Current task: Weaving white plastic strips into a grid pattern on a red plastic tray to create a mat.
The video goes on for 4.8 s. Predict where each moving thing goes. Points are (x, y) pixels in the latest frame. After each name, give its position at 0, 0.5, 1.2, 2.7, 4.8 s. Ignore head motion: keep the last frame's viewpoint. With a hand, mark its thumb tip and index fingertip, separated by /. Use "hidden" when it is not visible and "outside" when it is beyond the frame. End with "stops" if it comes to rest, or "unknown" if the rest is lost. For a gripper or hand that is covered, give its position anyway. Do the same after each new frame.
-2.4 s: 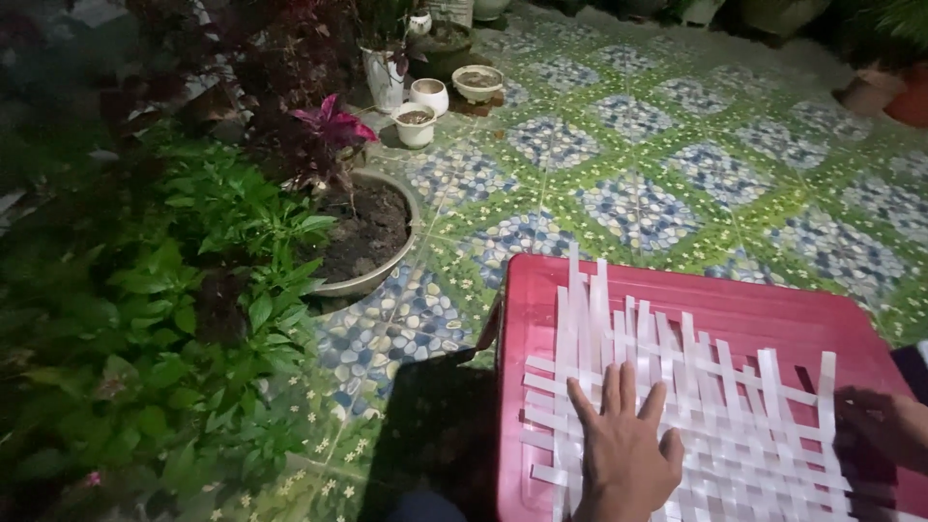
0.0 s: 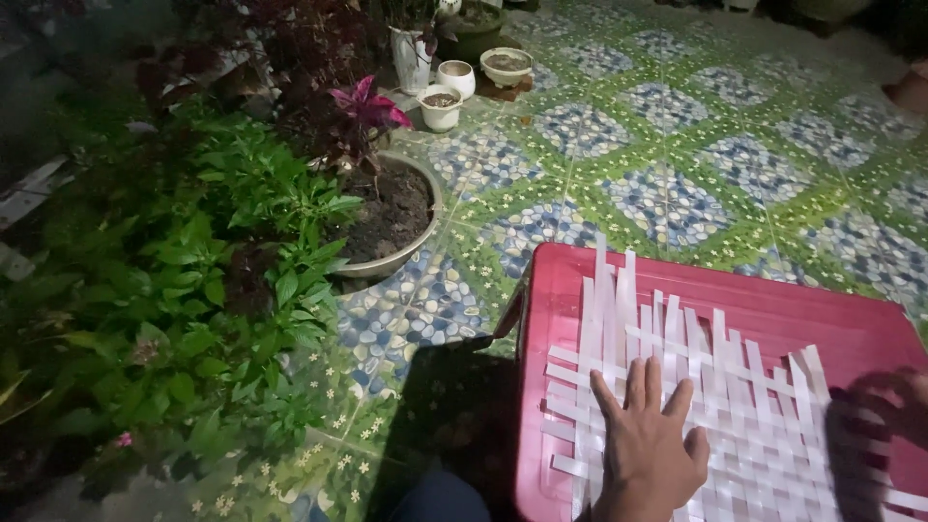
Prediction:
white plastic strip (crosswise): (742, 371) (776, 383) (781, 384) (752, 370) (737, 359)
left hand: (700, 427)/(686, 376) (678, 454)/(652, 437) (673, 438)/(655, 418) (680, 436)/(686, 382) unknown

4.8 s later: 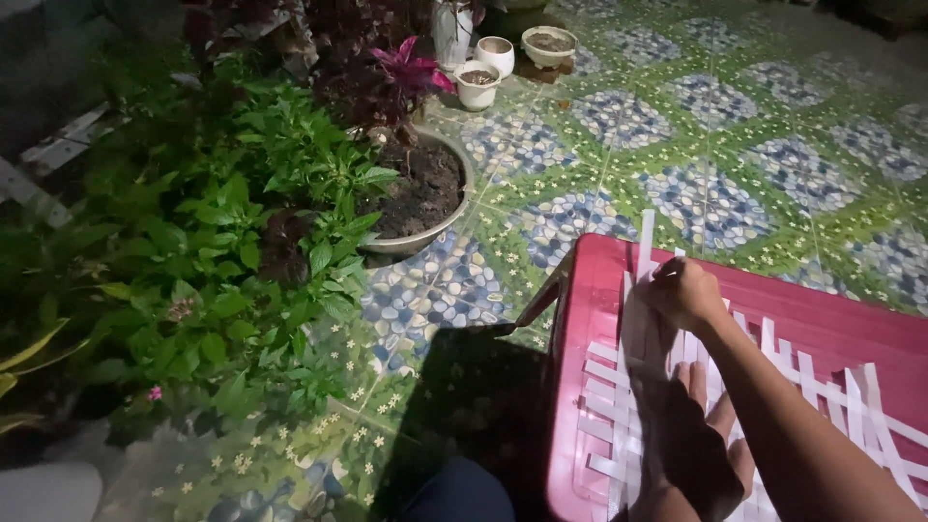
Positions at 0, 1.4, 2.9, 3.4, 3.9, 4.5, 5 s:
white plastic strip (crosswise): (800, 378) (806, 380) (788, 358) (786, 362) (790, 392) (796, 400) (802, 400)
right hand: (650, 293)/(656, 278) (653, 326)/(661, 304) (739, 370)/(731, 344) (726, 369)/(728, 343) (720, 368)/(728, 366) (734, 368)/(726, 371) (704, 362)/(715, 360)

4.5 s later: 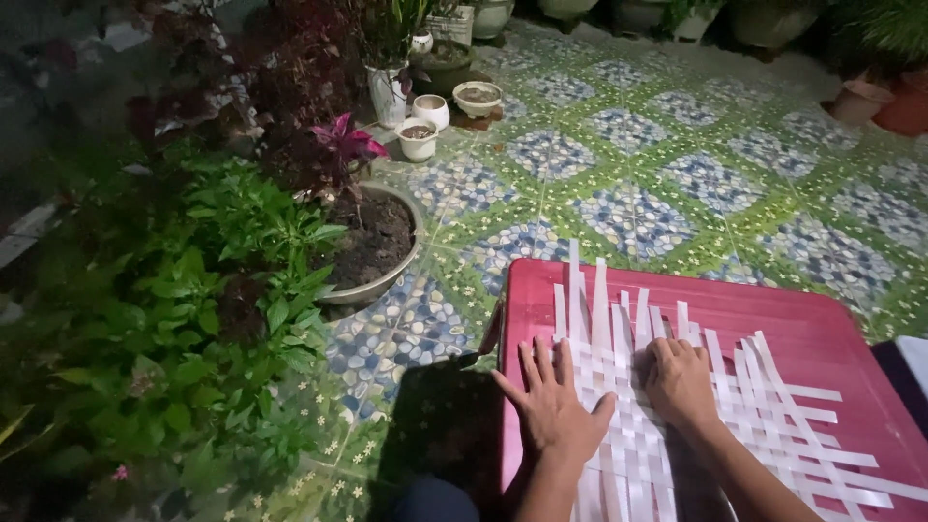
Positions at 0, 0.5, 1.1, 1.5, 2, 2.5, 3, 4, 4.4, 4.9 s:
white plastic strip (lengthwise): (806, 432) (806, 432) (806, 432) (806, 432) (806, 432) (806, 432) (806, 432) (827, 470) stops
left hand: (614, 392)/(564, 340) (611, 391)/(563, 343) (596, 405)/(556, 343) (595, 407)/(554, 344) (604, 385)/(555, 341) (610, 383)/(565, 333) (604, 386)/(563, 343) stops
right hand: (656, 357)/(650, 361) (630, 356)/(640, 352) (567, 357)/(554, 333) (570, 355)/(557, 331) (635, 392)/(627, 336) (791, 394)/(804, 362) (811, 413)/(815, 395) outside outside outside

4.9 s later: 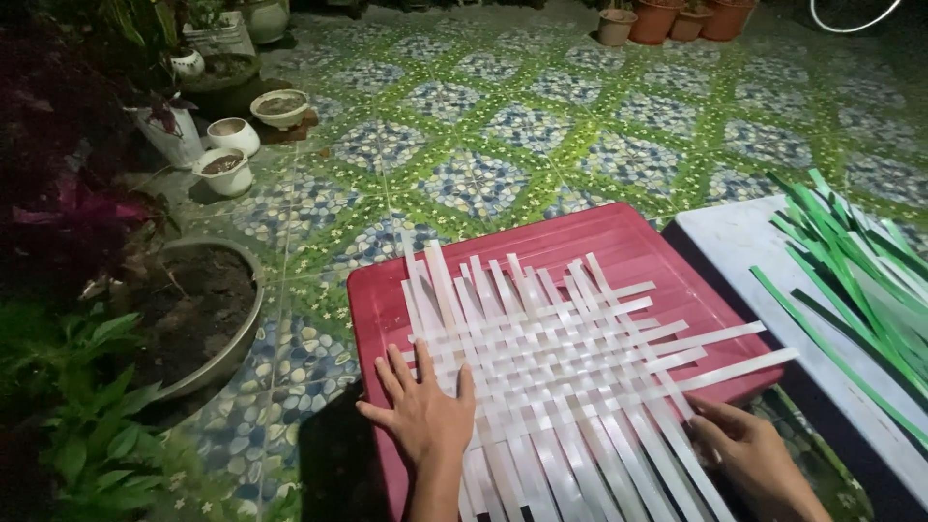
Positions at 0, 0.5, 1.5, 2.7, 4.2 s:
white plastic strip (lengthwise): (647, 352) (644, 354) (626, 344) stops
right hand: (693, 420)/(687, 399) (686, 422)/(678, 403) (604, 354)/(627, 340) (529, 343)/(529, 316) (533, 333)/(533, 329)

